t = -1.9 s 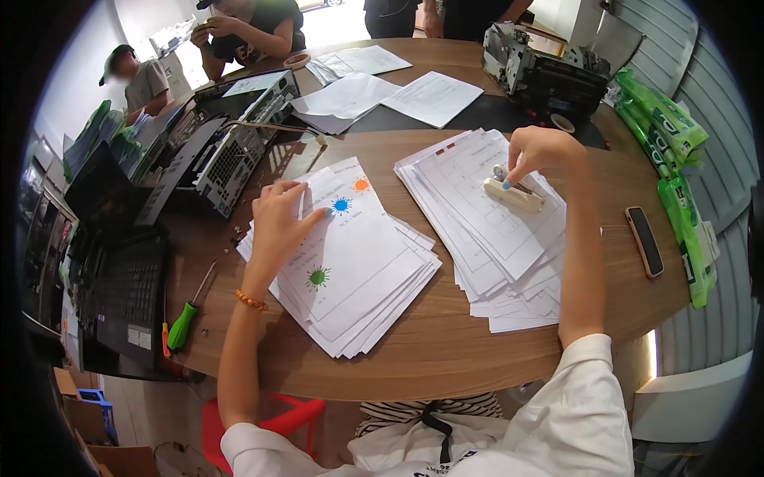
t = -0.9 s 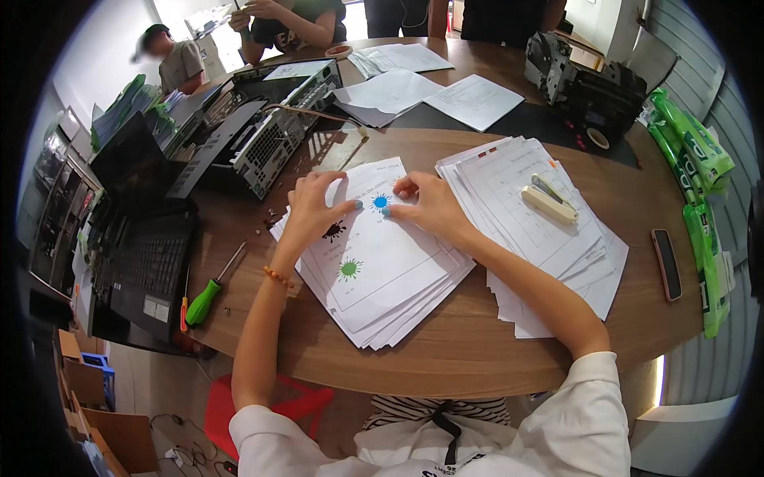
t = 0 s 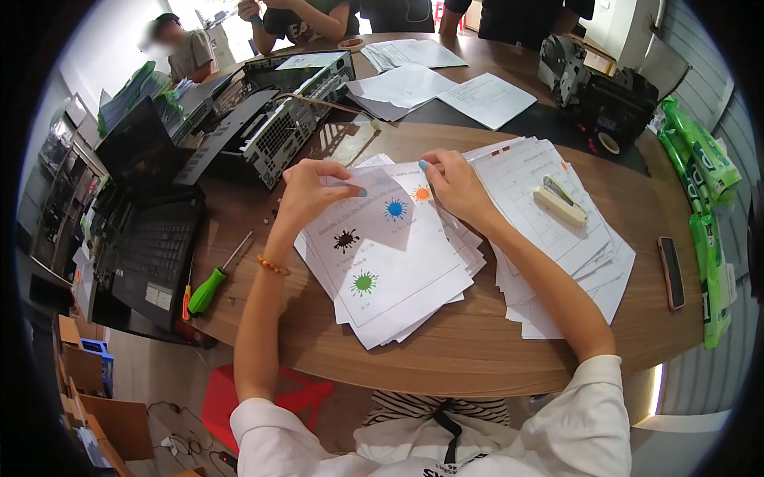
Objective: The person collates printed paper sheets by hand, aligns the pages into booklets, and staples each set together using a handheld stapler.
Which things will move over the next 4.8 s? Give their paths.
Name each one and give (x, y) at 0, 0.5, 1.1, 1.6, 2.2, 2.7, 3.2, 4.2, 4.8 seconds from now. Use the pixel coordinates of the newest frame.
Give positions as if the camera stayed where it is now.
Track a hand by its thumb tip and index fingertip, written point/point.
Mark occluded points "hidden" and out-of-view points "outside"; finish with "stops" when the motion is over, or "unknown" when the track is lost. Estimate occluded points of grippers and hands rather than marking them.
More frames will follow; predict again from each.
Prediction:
set of worksheets with paint splats: (384, 252) (392, 262) (361, 294) (369, 252) (373, 245) (359, 277) (352, 271) (354, 250) (340, 275)
left hand: (357, 193)/(345, 182) (369, 184)/(369, 172) (336, 221)/(342, 208) (335, 175)/(340, 165) (336, 168)/(342, 156) (325, 198)/(335, 188) (321, 194)/(328, 184) (318, 180)/(325, 163) (319, 194)/(327, 182)
right hand: (418, 176)/(419, 165) (411, 180)/(405, 176) (407, 195)/(419, 189) (421, 172)/(416, 167) (411, 181)/(405, 174) (386, 204)/(404, 183) (394, 192)/(411, 165) (382, 195)/(375, 191) (400, 181)/(407, 179)

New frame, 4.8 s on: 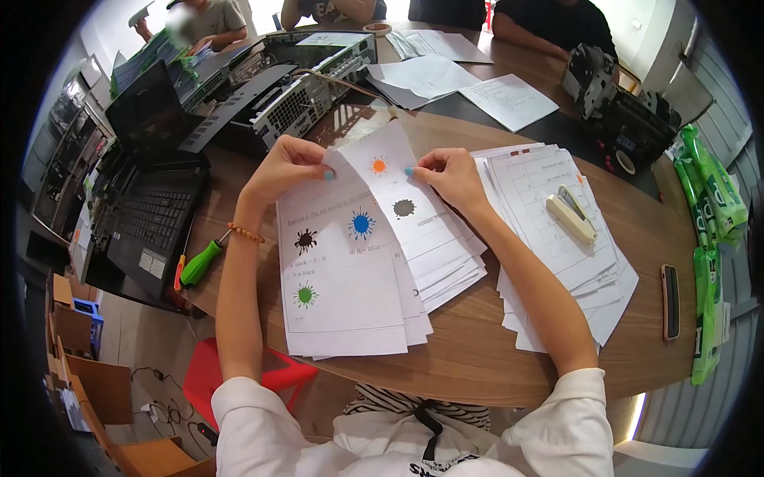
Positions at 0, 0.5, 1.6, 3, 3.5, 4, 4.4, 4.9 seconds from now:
cream stapler: (571, 217) (571, 217) (571, 217) (468, 181) (441, 179) (435, 182) (433, 214) (592, 187)
set of worksheets with paint splats: (339, 261) (347, 253) (381, 222) (397, 264) (404, 268) (409, 271) (415, 261) (555, 227)
left hand: (327, 175)/(336, 163) (328, 167)/(335, 154) (340, 147)/(346, 126) (382, 176)/(388, 166) (392, 195)/(397, 179) (398, 195)/(406, 172) (388, 174)/(395, 158) (364, 158)/(357, 135)
right hand: (412, 172)/(419, 170) (413, 158)/(417, 150) (407, 159)/(397, 156) (470, 194)/(469, 161) (439, 193)/(446, 171) (442, 193)/(440, 164) (440, 219)/(437, 221) (592, 187)/(589, 194)

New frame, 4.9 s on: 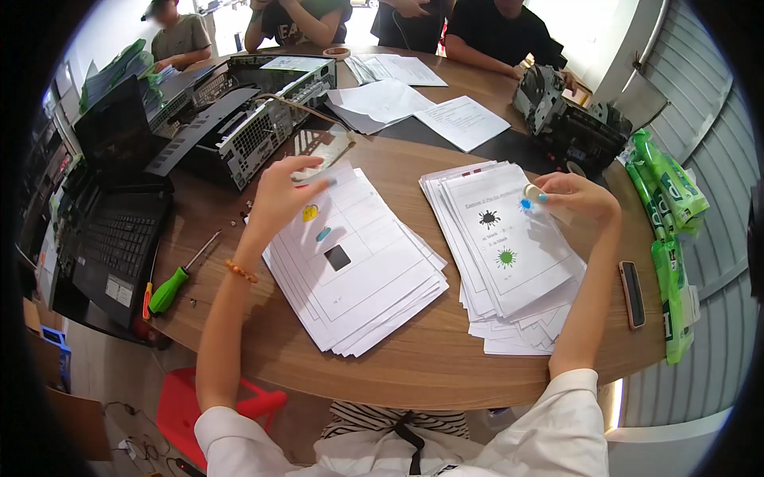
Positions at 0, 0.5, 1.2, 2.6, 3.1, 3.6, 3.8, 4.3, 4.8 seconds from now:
cream stapler: (544, 198) (525, 221) stops
set of worksheets with colored school-supply pictures: (347, 247) (340, 247) (348, 276) (340, 283) (339, 278) (342, 266) (327, 280) (329, 278) (332, 274)
left hand: (327, 182)/(320, 160) (319, 194)/(315, 179) (310, 217)/(309, 212) (304, 209)/(296, 203) (312, 207)/(297, 194) (311, 198)/(314, 183) (297, 205)/(284, 195) (296, 196)/(291, 193) (292, 198)/(285, 192)
right hand: (544, 198)/(542, 205) (508, 190)/(511, 180) (358, 209)/(362, 195) (360, 208)/(379, 194) (381, 180)/(380, 172) (362, 180)/(354, 180) (360, 210)/(383, 189) (380, 182)/(378, 178) (362, 184)/(369, 180)

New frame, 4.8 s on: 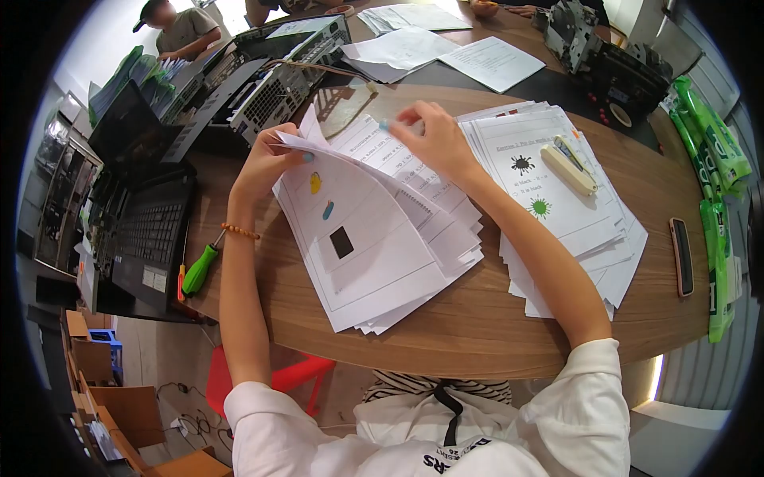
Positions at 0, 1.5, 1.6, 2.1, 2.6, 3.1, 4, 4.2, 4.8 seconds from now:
set of worksheets with colored school-supply pictures: (357, 234) (382, 206) (388, 207) (412, 202) (414, 203) (410, 209) (405, 125) (388, 122) (374, 110)
left hand: (309, 159)/(301, 154) (334, 133)/(340, 99) (342, 137)/(350, 102) (348, 140)/(354, 120) (357, 144)/(366, 144) (357, 137)/(364, 129) (349, 104)/(356, 91) (328, 106)/(327, 89) (305, 115)/(306, 100)
right hand: (384, 134)/(393, 130) (381, 134)/(379, 125) (384, 135)/(379, 124) (399, 129)/(388, 111) (397, 127)/(391, 112) (387, 132)/(396, 128) (452, 51)/(448, 50) (435, 48)/(433, 45) (427, 67)/(425, 56)

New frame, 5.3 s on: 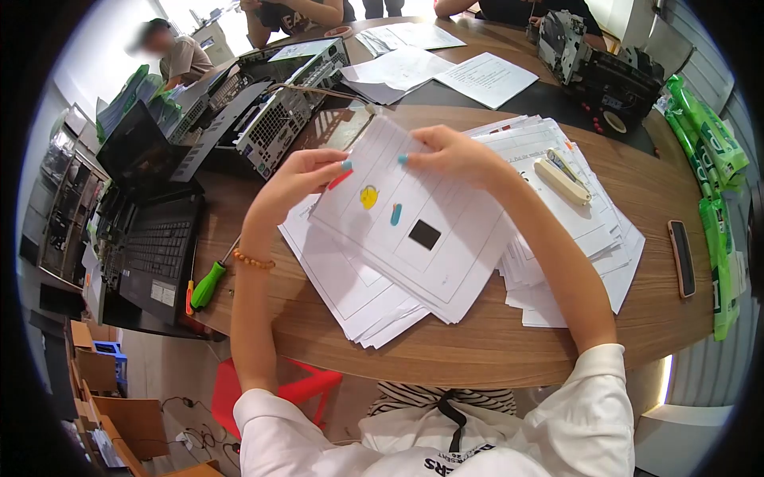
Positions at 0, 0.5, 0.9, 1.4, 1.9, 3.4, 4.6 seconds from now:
cream stapler: (562, 178) (562, 178) (559, 179) (480, 96) (411, 156) (434, 139) (515, 134)
set of worksheets with colored school-supply pictures: (414, 219) (408, 235) (409, 236) (405, 237) (405, 239) (414, 224) (548, 174)
set of worksheets with gray line drawings: (352, 277) (352, 277) (352, 277) (352, 277) (352, 277) (352, 277) (399, 248)
left hand: (342, 164)/(350, 162) (363, 171)/(361, 172) (359, 174)/(354, 171) (363, 171)/(360, 166) (366, 173)/(365, 160) (343, 145)/(353, 145) (361, 201)/(337, 173)
right hand: (402, 162)/(400, 156) (462, 139)/(477, 124) (565, 187)/(566, 162) (488, 110)/(474, 86) (429, 165)/(423, 141) (439, 179)/(439, 164) (518, 162)/(528, 137)

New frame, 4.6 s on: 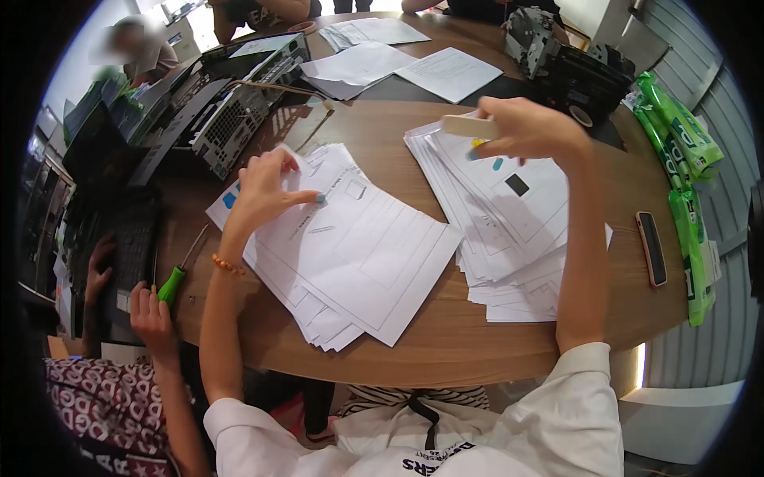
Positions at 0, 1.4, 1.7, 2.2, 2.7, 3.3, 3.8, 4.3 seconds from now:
cream stapler: (475, 126) (446, 150) stops
set of worksheets with gray line drawings: (356, 247) (318, 246) (301, 266) (307, 260) (315, 242) (268, 277) (318, 252) (319, 247)
left hand: (316, 200)/(293, 171) (297, 168)/(303, 169) (293, 190)/(299, 185) (286, 187)/(295, 179) (287, 173)/(292, 166) (243, 183)/(255, 162) (281, 177)/(285, 168) (284, 177)/(289, 163)
right hand: (478, 155)/(489, 130) (356, 203)/(371, 202) (361, 174)/(377, 177) (365, 168)/(371, 165) (350, 161)/(352, 161) (360, 174)/(369, 169) (362, 159)/(374, 161) (344, 177)/(357, 173)

